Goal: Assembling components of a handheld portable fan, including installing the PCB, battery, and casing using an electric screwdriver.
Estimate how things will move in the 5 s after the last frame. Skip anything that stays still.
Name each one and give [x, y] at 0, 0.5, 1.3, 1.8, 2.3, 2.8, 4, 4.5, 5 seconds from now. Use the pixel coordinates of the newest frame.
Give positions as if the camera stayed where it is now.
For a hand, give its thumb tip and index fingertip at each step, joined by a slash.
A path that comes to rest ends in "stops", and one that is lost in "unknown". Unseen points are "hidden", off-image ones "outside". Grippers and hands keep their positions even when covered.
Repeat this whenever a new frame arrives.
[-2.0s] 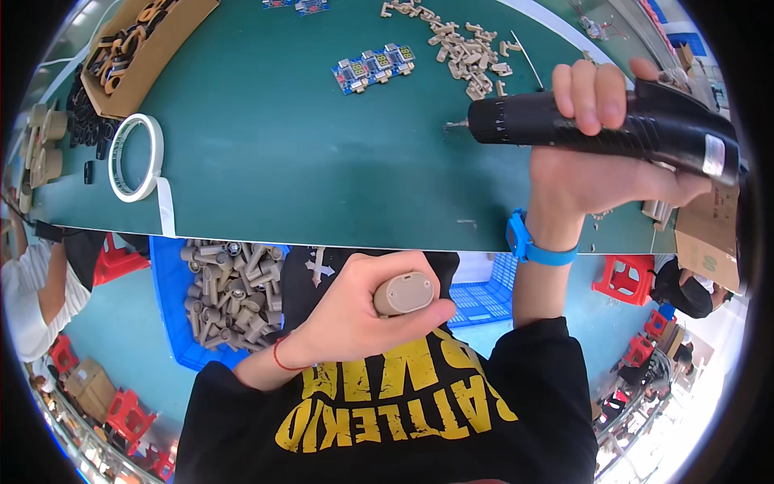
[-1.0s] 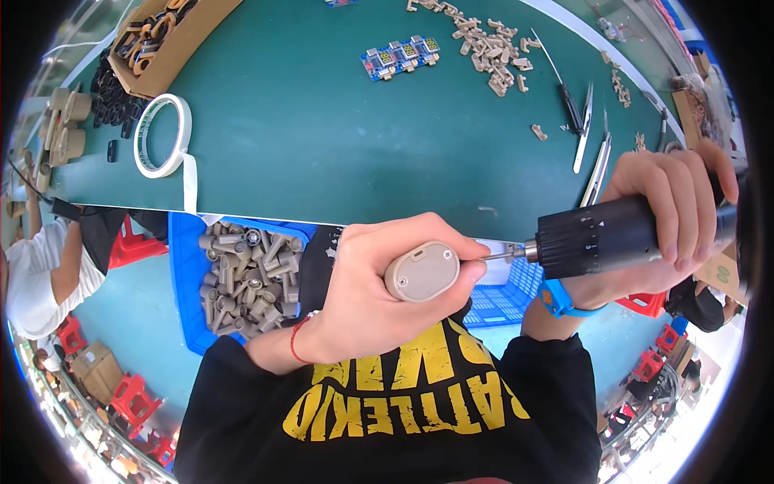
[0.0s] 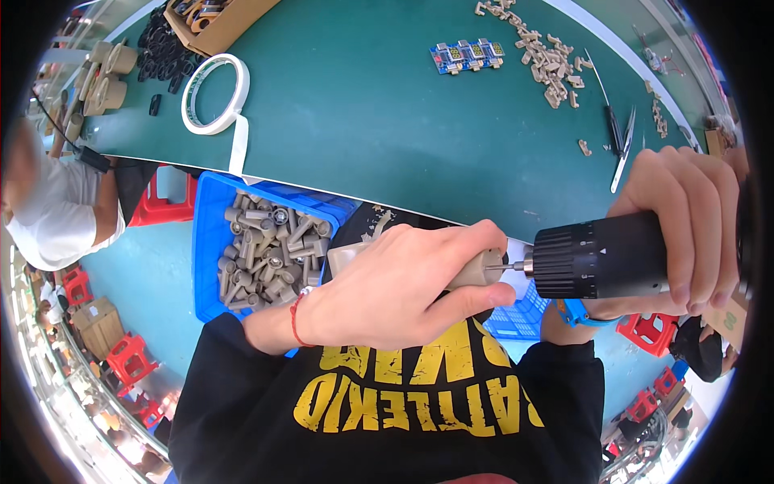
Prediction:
black electric screwdriver: [639, 254] [661, 217] [697, 160] [697, 160] [697, 160] [695, 162] [695, 187] stops
beige handheld fan: [435, 269] [419, 263] [80, 184] [163, 141] [488, 187] [468, 209] [481, 152] [497, 153] [497, 153]
bunch of tiny beige plastic pieces: hidden hidden hidden hidden [642, 228] [642, 228] hidden [649, 181] [647, 182]
left hand: [504, 300]/[491, 253] [513, 296]/[494, 262] [42, 234]/[50, 216] [86, 143]/[106, 145] [214, 261]/[331, 168] [450, 254]/[474, 203] [479, 188]/[473, 154] [493, 191]/[484, 163] [490, 189]/[486, 157]

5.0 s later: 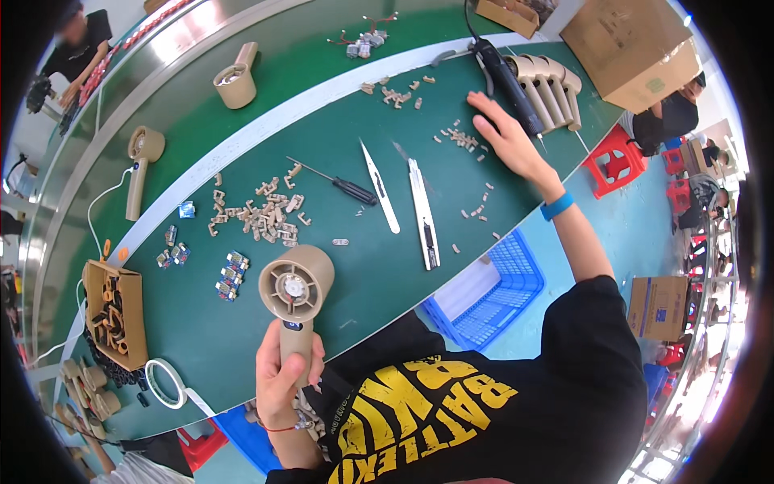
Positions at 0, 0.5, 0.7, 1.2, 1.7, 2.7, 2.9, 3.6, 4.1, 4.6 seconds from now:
beige handheld fan: [295, 317] [300, 310] [323, 295] [324, 298] [310, 305] [303, 320] [311, 322] [342, 318] [316, 313] [296, 316]
bunch of tiny beige plastic pieces: [463, 140] [456, 135] [464, 142] [464, 142] [454, 157] [449, 170] stops
left hand: [295, 358]/[302, 313] [300, 356]/[302, 312] [317, 347]/[320, 303] [324, 356]/[321, 309] [313, 354]/[312, 310] [303, 366]/[307, 320] [308, 367]/[310, 322] [326, 383]/[321, 328] [316, 379]/[307, 328] [290, 385]/[273, 335]
right hand: [479, 119]/[468, 101] [462, 113]/[449, 104] [474, 122]/[465, 109] [465, 120]/[458, 99] [463, 165]/[444, 143] [441, 203]/[443, 141] [445, 230]/[446, 155] [452, 134]/[439, 108] [449, 144]/[441, 130] [485, 121]/[467, 101]

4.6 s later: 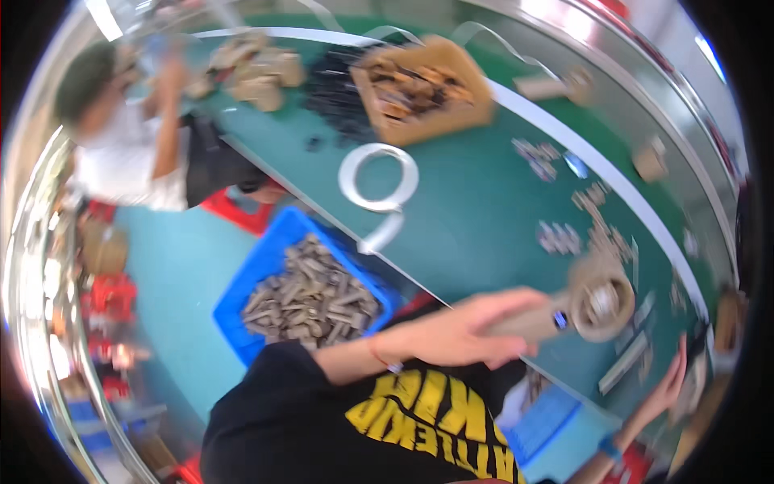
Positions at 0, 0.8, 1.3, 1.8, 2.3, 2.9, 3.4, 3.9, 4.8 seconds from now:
beige handheld fan: [561, 317] [574, 326] [589, 308] hidden [693, 406] [672, 437] [686, 407] hidden hidden
beige handheld fan: [651, 160] [651, 160] [651, 160] [651, 160] [651, 160] [651, 160] [651, 160] [651, 160] [488, 303]
left hand: [520, 348]/[546, 307] [549, 360]/[571, 310] [573, 343]/[587, 305] [560, 372]/[571, 367] [548, 343]/[558, 344] [552, 368]/[566, 366] [559, 378]/[569, 376] [563, 368]/[570, 365] [468, 335]/[495, 228]
right hand: [673, 354]/[679, 334] [568, 336]/[602, 273] [597, 328]/[630, 269] [644, 478]/[656, 460] unknown

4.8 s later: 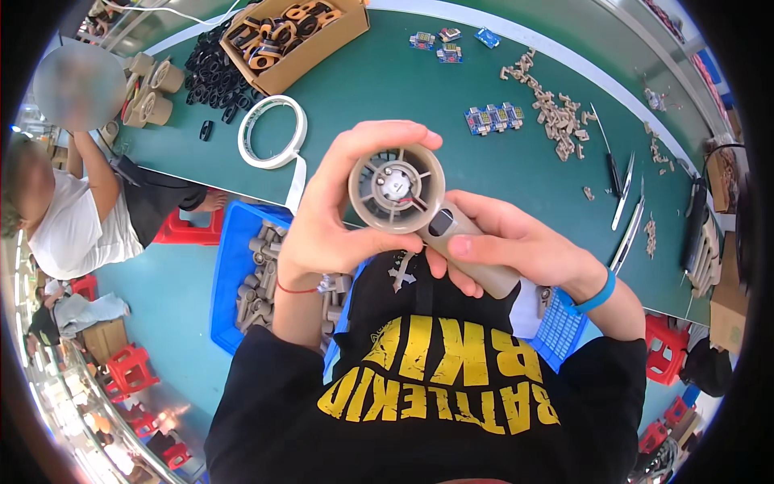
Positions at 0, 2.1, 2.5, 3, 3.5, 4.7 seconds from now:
black electric screwdriver: [694, 224] [693, 230] [622, 259] [599, 250] [591, 250] [591, 257]
beige handheld fan: [435, 220] [425, 283] [408, 289] [410, 283] [419, 285] [405, 276]
left hand: [423, 267]/[404, 125] [467, 316]/[455, 277] [450, 291]/[436, 287] [460, 287]/[443, 281] [466, 285]/[452, 279] [465, 276]/[451, 273]

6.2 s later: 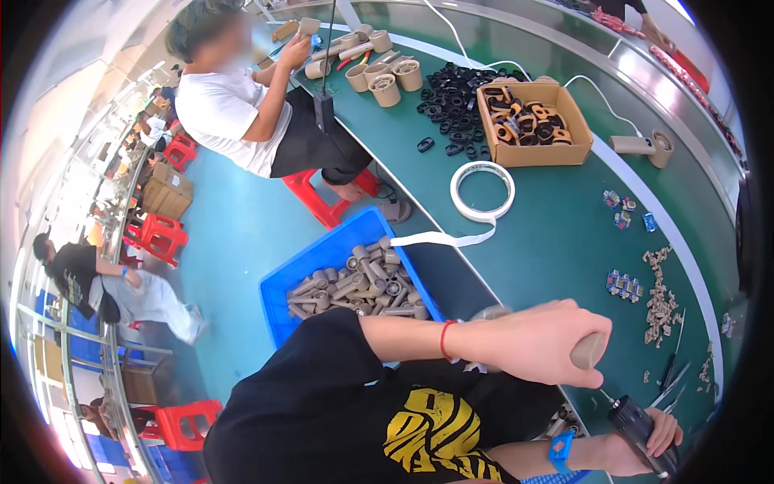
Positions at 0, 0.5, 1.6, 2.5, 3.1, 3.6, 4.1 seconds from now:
black electric screwdriver: [645, 438] [625, 447] [616, 450] [622, 438] [636, 435] [648, 457] hidden
beige handheld fan: [544, 339] [537, 330] [543, 331] [548, 330] [546, 341] [553, 330] [558, 331]
left hand: [592, 378]/[588, 356] [573, 358]/[573, 350] [573, 366]/[574, 363] [581, 355]/[581, 356] [579, 379]/[610, 360] [594, 371]/[620, 342] [590, 388]/[616, 364]

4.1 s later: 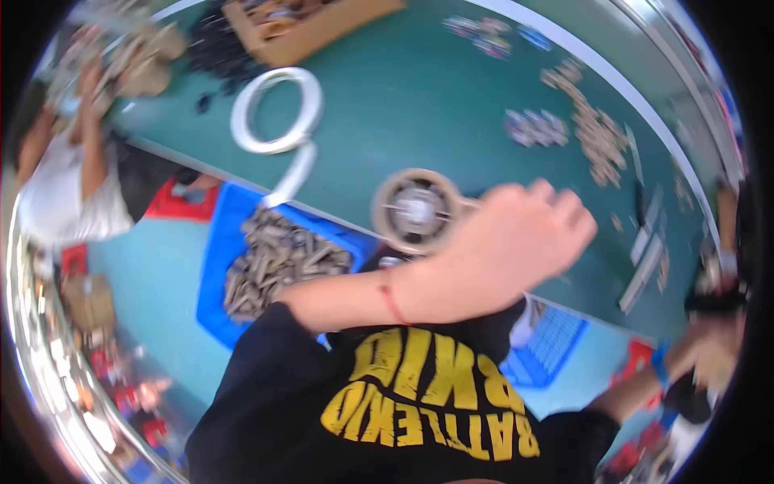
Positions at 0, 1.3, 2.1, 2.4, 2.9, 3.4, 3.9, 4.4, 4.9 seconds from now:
black electric screwdriver: [714, 302] hidden [676, 234] stops
beige handheld fan: [462, 218] [486, 236] [482, 284] [415, 197] [409, 174] [411, 167] [419, 172] [418, 178] [407, 192]
beige fan handle cover: hidden hidden [515, 290] [575, 229] [589, 223] [583, 233] stops
left hand: [542, 262]/[560, 225] [475, 256]/[475, 204] [458, 291]/[479, 246] [390, 220]/[382, 166] [386, 189]/[379, 140] [392, 183]/[385, 137] [400, 192]/[392, 145] [402, 201]/[395, 149] [385, 221]/[390, 155]

